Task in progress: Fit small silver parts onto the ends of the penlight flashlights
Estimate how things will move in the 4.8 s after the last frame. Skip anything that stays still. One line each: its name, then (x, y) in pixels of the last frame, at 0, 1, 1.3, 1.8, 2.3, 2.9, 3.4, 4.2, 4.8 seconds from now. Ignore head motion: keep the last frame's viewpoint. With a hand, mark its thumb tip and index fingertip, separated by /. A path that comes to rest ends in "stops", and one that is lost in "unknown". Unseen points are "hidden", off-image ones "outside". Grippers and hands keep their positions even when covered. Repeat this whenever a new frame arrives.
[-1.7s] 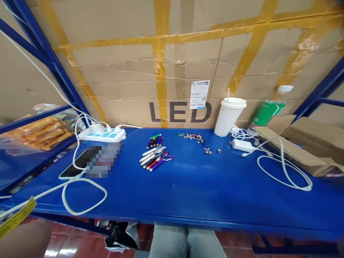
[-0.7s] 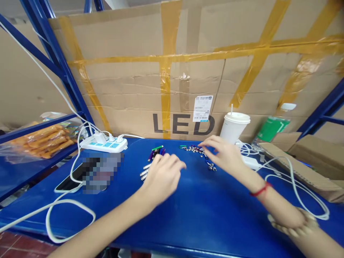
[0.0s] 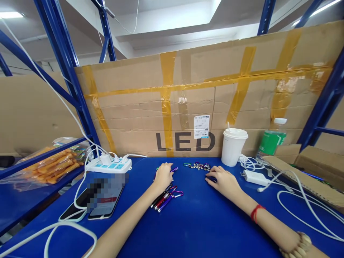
purple penlight body: (172, 171) (193, 193) (194, 196) (195, 196) (193, 195) (194, 194) (193, 195) (193, 193) (197, 196)
left hand: (172, 171)/(173, 165) (195, 192)/(198, 203) (194, 194)/(197, 207) (195, 196)/(199, 206) (196, 194)/(198, 199) (196, 194)/(201, 196) (197, 196)/(200, 199) (195, 193)/(200, 194) (198, 200)/(197, 194)
right hand: (207, 177)/(207, 178) (198, 189)/(198, 191) (197, 192)/(200, 195) (201, 193)/(199, 191) (205, 183)/(202, 167) (206, 180)/(203, 172) (206, 178)/(204, 180) (201, 192)/(198, 189) (198, 181)/(197, 177)

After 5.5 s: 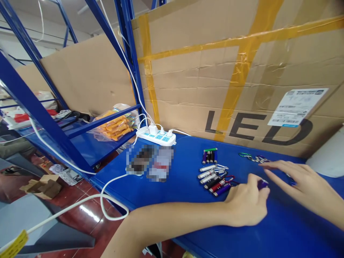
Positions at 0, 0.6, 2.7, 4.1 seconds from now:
purple penlight body: (261, 185) (263, 185) (267, 189) (276, 193)
left hand: (268, 190)/(263, 185) (268, 187)/(270, 188) (275, 195)/(273, 187) (284, 196)/(285, 197)
right hand: (268, 174)/(262, 166) (295, 174)/(289, 169) (289, 178)/(281, 168) (297, 179)/(294, 179)

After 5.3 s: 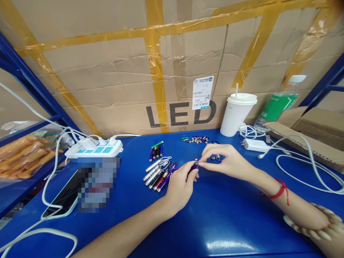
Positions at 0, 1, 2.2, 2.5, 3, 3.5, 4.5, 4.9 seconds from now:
left hand: (196, 169)/(201, 168) (193, 168)/(195, 167) (192, 169)/(199, 170) (193, 168)/(198, 171) (193, 165)/(198, 166) (191, 164)/(193, 157) (191, 165)/(194, 167) (192, 168)/(198, 166)
right hand: (200, 164)/(200, 165) (197, 160)/(195, 161) (193, 169)/(190, 167) (195, 167)/(193, 164) (198, 164)/(197, 167) (213, 159)/(210, 156) (196, 158)/(190, 157) (197, 164)/(195, 164)

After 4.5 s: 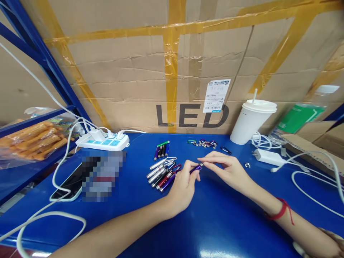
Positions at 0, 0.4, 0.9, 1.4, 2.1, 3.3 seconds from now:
purple penlight body: (196, 168) (198, 170) (201, 174) (202, 177) (201, 174) (199, 174)
small silver end cap: (202, 164) (204, 167) (206, 171) (209, 175) (207, 173) (206, 172)
left hand: (198, 169)/(201, 171) (198, 172)/(205, 171) (201, 174)/(206, 180) (203, 179)/(201, 182) (202, 175)/(210, 170) (201, 175)/(201, 180)
right hand: (205, 163)/(198, 160) (205, 168)/(202, 168) (209, 174)/(206, 176) (207, 178)/(212, 180) (207, 175)/(212, 176) (205, 172)/(207, 173)

